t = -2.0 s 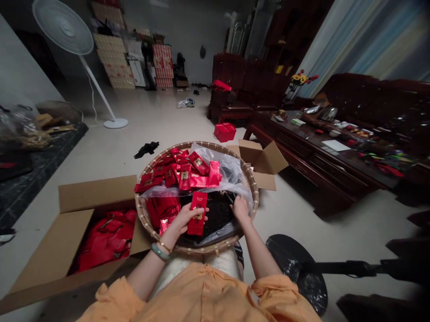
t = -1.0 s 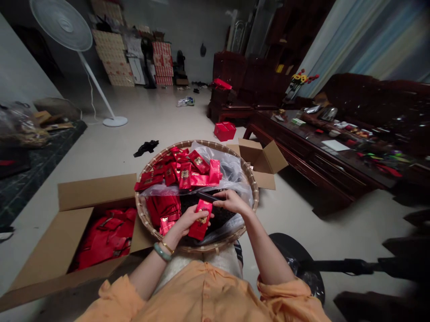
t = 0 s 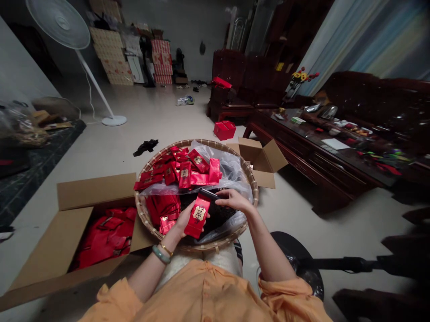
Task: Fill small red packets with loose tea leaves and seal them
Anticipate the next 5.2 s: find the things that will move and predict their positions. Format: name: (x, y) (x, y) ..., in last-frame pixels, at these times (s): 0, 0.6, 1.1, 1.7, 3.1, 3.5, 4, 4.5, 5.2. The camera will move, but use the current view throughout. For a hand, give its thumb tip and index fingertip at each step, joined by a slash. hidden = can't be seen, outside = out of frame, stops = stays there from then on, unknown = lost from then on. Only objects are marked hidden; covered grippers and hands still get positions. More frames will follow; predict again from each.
red foil packet with gold label: (198, 217) (197, 221) (198, 222) (197, 221) (202, 212) (196, 162) stops
black handheld heat sealer: (215, 198) (214, 201) (214, 201) (211, 201) (232, 205) stops
left hand: (196, 200)/(207, 211) (201, 193)/(206, 193) (201, 194)/(206, 196) (205, 201)/(205, 196) (193, 194)/(202, 202) (180, 197)/(177, 195) (178, 178)/(177, 176) (177, 175)/(175, 171) (184, 200)/(184, 192)
right hand: (216, 203)/(213, 197) (212, 205)/(208, 200) (212, 206)/(208, 201) (211, 207)/(208, 201) (212, 192)/(211, 197) (218, 175)/(217, 174) (212, 185)/(212, 175) (215, 184)/(214, 175) (210, 207)/(205, 203)

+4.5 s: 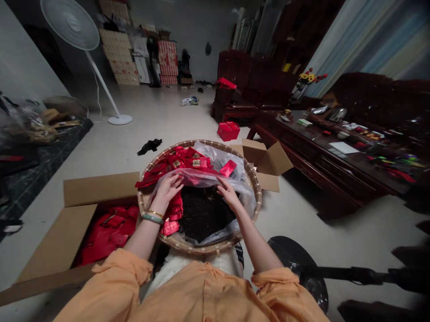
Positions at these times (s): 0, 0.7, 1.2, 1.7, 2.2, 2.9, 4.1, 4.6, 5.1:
red foil packet with gold label: hidden hidden hidden hidden hidden (186, 202) (195, 219) (199, 228) (193, 224)
left hand: (179, 176)/(178, 171) (186, 200)/(186, 192) (175, 206)/(177, 199) (167, 205)/(163, 195) (169, 211)/(166, 206) (176, 207)/(176, 209) (194, 216)/(196, 219) (197, 216)/(199, 219) (196, 215)/(195, 219)
right hand: (218, 186)/(217, 176) (212, 209)/(207, 204) (205, 218)/(204, 207) (207, 218)/(204, 208) (207, 219)/(204, 209) (208, 204)/(208, 194) (203, 213)/(193, 201) (203, 216)/(195, 206) (202, 207)/(195, 199)

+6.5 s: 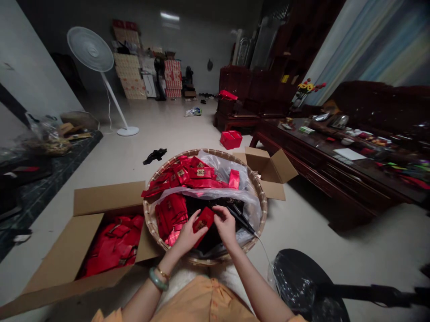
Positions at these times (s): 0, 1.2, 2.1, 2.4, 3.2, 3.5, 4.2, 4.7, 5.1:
red foil packet with gold label: (202, 224) (200, 228) (203, 225) (201, 229) (206, 223) (205, 224) (197, 217) stops
left hand: (206, 228)/(203, 211) (199, 223)/(201, 219) (191, 211)/(196, 216) (190, 211)/(193, 210) (207, 231)/(210, 213) (203, 230)/(210, 215) (197, 223)/(200, 207) (197, 220)/(198, 205) (197, 219)/(197, 205)
right hand: (216, 215)/(213, 209) (210, 219)/(211, 223) (212, 219)/(204, 225) (211, 223)/(202, 228) (215, 212)/(206, 217) (213, 212)/(203, 218) (227, 202)/(215, 209) (234, 209)/(229, 202) (225, 216)/(226, 203)

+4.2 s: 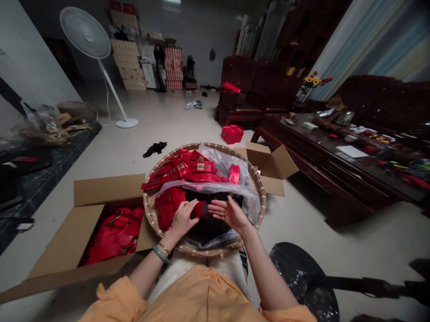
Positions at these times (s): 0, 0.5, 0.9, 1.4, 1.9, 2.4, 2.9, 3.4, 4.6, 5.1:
handful of dark tea leaves: hidden hidden hidden hidden hidden (217, 209) (222, 200) (216, 199) hidden hidden
left hand: (196, 216)/(199, 201) (197, 213)/(197, 199) (196, 212)/(196, 199) (194, 212)/(194, 199) (196, 212)/(195, 199) (197, 212)/(196, 200) (199, 215)/(199, 202) (205, 215)/(204, 201) (206, 214)/(204, 199) (203, 211)/(199, 196)
right hand: (227, 197)/(214, 203) (234, 203)/(228, 197) (224, 210)/(226, 197) (203, 226)/(205, 206) (209, 220)/(208, 210) (218, 207)/(219, 202) (230, 195)/(227, 193) (229, 191)/(218, 189) (231, 189)/(223, 183) (205, 208)/(202, 205)

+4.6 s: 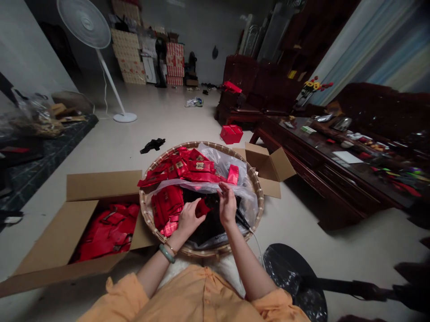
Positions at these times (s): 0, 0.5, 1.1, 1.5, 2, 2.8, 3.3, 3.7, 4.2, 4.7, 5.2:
left hand: (203, 214)/(201, 199) (200, 211)/(197, 196) (196, 213)/(199, 210) (194, 212)/(199, 210) (197, 211)/(200, 213) (199, 207)/(203, 194) (210, 225)/(209, 213) (208, 208)/(210, 209) (208, 223)/(206, 212) (204, 219)/(200, 210) (196, 210)/(198, 198)
right hand: (229, 190)/(221, 184) (202, 209)/(199, 206) (202, 210)/(197, 211) (204, 210)/(198, 209) (206, 211)/(204, 207) (206, 206)/(202, 206) (211, 198)/(210, 199) (208, 201)/(211, 206) (207, 201)/(205, 205) (210, 215)/(208, 203) (211, 214)/(208, 208)

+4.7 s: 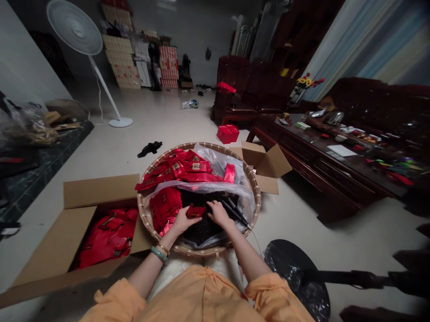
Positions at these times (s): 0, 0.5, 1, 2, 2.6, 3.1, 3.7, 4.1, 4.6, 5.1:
red foil packet with gold label: (196, 212) (196, 208) (196, 204) (201, 204) (201, 205) (202, 205) (202, 209) (202, 205) (206, 218) (200, 218)
left hand: (202, 219)/(199, 210) (195, 210)/(196, 198) (195, 203)/(196, 197) (202, 204)/(204, 205) (202, 204)/(204, 204) (201, 204)/(204, 203) (201, 207)/(204, 207) (199, 204)/(204, 195) (204, 204)/(204, 198) (206, 209)/(206, 207)
right hand: (209, 215)/(206, 203) (210, 214)/(207, 208) (216, 202)/(213, 203) (215, 181)/(204, 188) (214, 184)/(203, 191) (217, 185)/(207, 189) (204, 208)/(203, 206) (214, 202)/(213, 198) (208, 201)/(208, 202) (208, 200)/(210, 203)

